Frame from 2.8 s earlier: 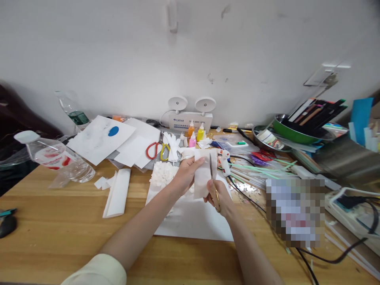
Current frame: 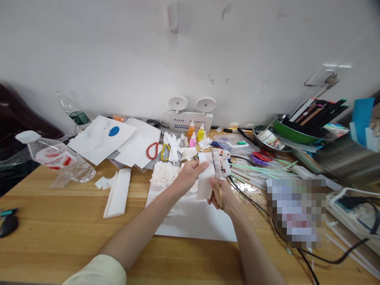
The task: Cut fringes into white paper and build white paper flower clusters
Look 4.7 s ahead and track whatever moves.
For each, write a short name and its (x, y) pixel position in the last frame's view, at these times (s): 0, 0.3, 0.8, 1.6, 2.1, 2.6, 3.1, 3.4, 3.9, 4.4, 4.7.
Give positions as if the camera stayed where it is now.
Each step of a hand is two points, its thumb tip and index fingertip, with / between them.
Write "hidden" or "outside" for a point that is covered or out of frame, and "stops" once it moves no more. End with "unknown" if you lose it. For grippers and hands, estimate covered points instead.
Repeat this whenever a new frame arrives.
gold-handled scissors: (219, 188) (219, 188) (219, 188) (240, 184) (238, 183) (225, 184) (207, 192) (200, 197) stops
white paper strip: (205, 175) (205, 175) (203, 178) (183, 167) (164, 143) (196, 166) (180, 151) (169, 146) (177, 150) (180, 151) (180, 151)
left hand: (210, 163)/(211, 171) (209, 163)/(210, 172) (204, 156)/(209, 158) (187, 146)/(195, 146) (170, 131)/(175, 131) (196, 147)/(206, 145) (173, 132)/(184, 125) (160, 128)/(170, 119) (171, 131)/(181, 125) (175, 134)/(185, 127) (175, 133)/(184, 127)
right hand: (211, 178)/(210, 198) (211, 178)/(210, 200) (218, 175)/(207, 203) (252, 173)/(220, 198) (246, 172)/(214, 192) (203, 183)/(203, 184) (192, 194)/(192, 199) (183, 202)/(188, 206) (183, 202)/(189, 207) (183, 200)/(190, 207) (185, 198)/(193, 211)

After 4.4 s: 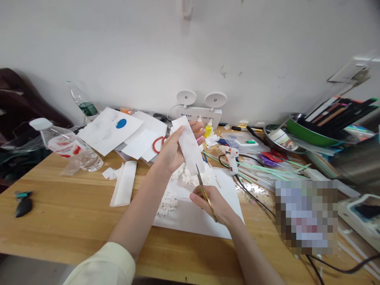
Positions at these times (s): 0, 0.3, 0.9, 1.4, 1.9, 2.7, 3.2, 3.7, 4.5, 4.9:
gold-handled scissors: (205, 194) (205, 194) (205, 192) (203, 192) (202, 192) (202, 196) (324, 222) (271, 212) (202, 199) (202, 199)
white paper strip: (188, 145) (188, 145) (187, 144) (187, 146) (187, 146) (182, 142) (183, 141) (196, 155) (177, 145) (184, 147)
left hand: (184, 127)/(195, 121) (184, 127)/(194, 120) (183, 127)/(193, 123) (182, 127)/(191, 124) (182, 127)/(191, 123) (178, 124)/(188, 120) (177, 122)/(187, 117) (192, 131)/(203, 125) (171, 125)/(182, 119) (181, 129)/(192, 124)
right hand: (189, 195)/(195, 202) (190, 193)/(198, 206) (193, 186)/(196, 206) (192, 187)/(196, 207) (192, 186)/(196, 207) (193, 196)/(197, 211) (309, 198)/(304, 216) unknown

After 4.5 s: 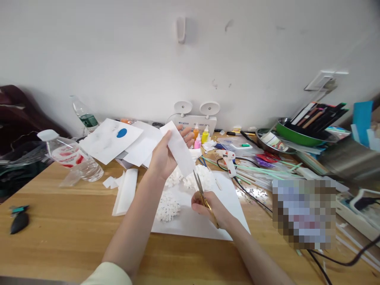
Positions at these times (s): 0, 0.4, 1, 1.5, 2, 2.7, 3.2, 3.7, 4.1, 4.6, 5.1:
white paper strip: (178, 149) (185, 150) (190, 155) (191, 156) (194, 158) (195, 157) (195, 160) (194, 160) (194, 158) (196, 158) (200, 162)
left hand: (173, 131)/(182, 125) (181, 133)/(192, 129) (188, 137)/(198, 132) (187, 138)/(197, 131) (188, 140)/(197, 131) (189, 140)/(199, 133) (191, 142)/(202, 136) (189, 141)/(195, 133) (187, 140)/(195, 134) (189, 141)/(198, 134) (198, 143)/(208, 140)

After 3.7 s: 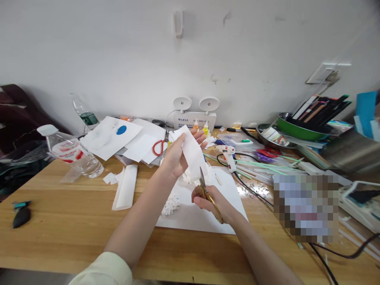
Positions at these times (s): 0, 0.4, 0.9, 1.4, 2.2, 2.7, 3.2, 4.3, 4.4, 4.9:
gold-handled scissors: (207, 195) (207, 195) (209, 194) (209, 193) (210, 192) (211, 193) (213, 189) stops
white paper strip: (192, 153) (192, 152) (195, 152) (199, 154) (202, 154) (202, 151) (204, 154) (211, 160) (211, 159) (210, 157)
left hand: (187, 134)/(193, 127) (185, 133)/(193, 127) (187, 134)/(196, 127) (195, 136)/(206, 133) (208, 147)/(213, 135) (211, 145)/(217, 141) (211, 151)/(213, 156) (213, 146)/(224, 155) (213, 146)/(225, 151) (211, 146)/(223, 144)
right hand: (192, 199)/(195, 205) (193, 199)/(194, 206) (195, 196)/(194, 205) (195, 195)/(194, 204) (195, 191)/(194, 201) (195, 191)/(194, 200) (197, 184)/(199, 192) (198, 185)/(198, 195) (198, 185)/(198, 195) (199, 181)/(198, 194)

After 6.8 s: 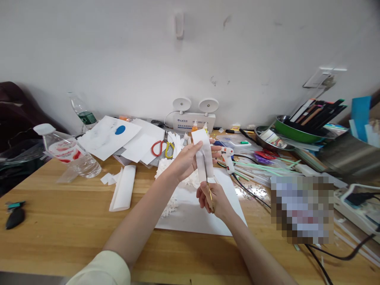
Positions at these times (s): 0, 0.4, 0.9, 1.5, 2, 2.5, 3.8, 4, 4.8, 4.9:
gold-handled scissors: (208, 186) (210, 187) (214, 186) (215, 186) (215, 186) (215, 186) (215, 184) (217, 185) (219, 184) (220, 184)
white paper strip: (203, 154) (207, 156) (211, 156) (212, 158) (212, 157) (212, 159) (212, 159) (214, 161) stops
left hand: (203, 142)/(215, 139) (209, 146)/(221, 144) (214, 150)/(223, 143) (212, 149)/(222, 142) (211, 148)/(222, 142) (212, 149)/(224, 144) (212, 148)/(224, 143) (214, 150)/(229, 149) (219, 149)/(231, 149) (220, 151)/(231, 149)
right hand: (200, 179)/(198, 199) (201, 181)/(198, 197) (203, 178)/(200, 194) (203, 177)/(200, 195) (204, 176)/(201, 195) (204, 177)/(201, 192) (210, 177)/(202, 196) (211, 177)/(205, 197) (213, 175)/(208, 201) (213, 175)/(208, 201)

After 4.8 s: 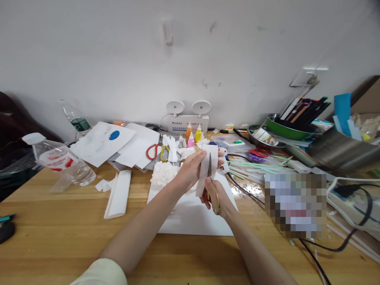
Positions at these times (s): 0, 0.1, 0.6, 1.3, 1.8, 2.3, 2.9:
left hand: (209, 151)/(221, 150) (211, 152)/(221, 150) (211, 153)/(219, 150) (208, 151)/(219, 148) (210, 154)/(223, 153) (213, 157)/(227, 159) (214, 158)/(228, 159)
right hand: (206, 176)/(203, 202) (206, 176)/(203, 202) (205, 176)/(203, 201) (204, 177)/(204, 202) (208, 175)/(204, 202) (212, 173)/(204, 198) (211, 173)/(204, 193)

